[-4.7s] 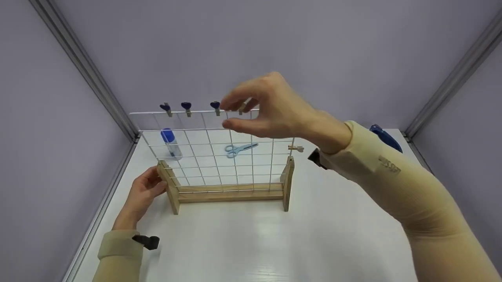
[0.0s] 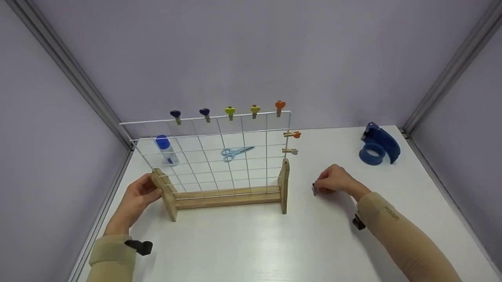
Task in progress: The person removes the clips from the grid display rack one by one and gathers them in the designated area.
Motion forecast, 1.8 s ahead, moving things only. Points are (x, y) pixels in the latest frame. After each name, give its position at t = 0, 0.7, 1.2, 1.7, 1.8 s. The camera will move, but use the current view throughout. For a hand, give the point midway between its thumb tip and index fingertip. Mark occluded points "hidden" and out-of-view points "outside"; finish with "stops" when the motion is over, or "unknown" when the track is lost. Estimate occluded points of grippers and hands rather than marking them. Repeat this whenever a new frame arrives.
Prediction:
right hand: (315, 185) (314, 186) (316, 174) (318, 132) (317, 123)

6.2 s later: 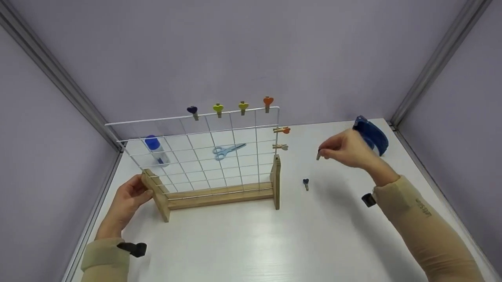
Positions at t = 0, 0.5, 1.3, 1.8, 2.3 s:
dark blue heart clip: (319, 154) (315, 184) stops
right hand: (320, 152) (316, 180) (315, 179) (318, 168) (309, 140)

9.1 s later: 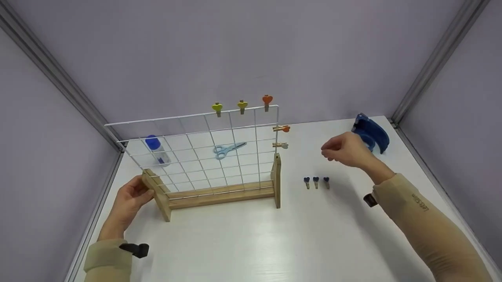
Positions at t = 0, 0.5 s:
right hand: (321, 151) (304, 108)

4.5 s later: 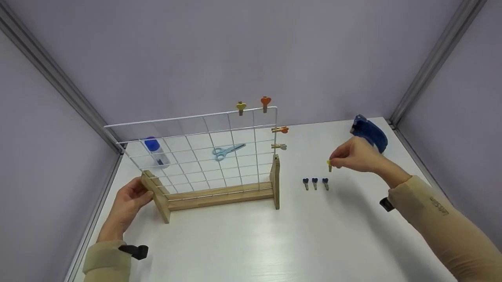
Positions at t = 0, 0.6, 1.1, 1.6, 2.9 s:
yellow heart clip: (329, 164) (335, 183) stops
right hand: (329, 162) (336, 180) (335, 180) (335, 178) (308, 115)

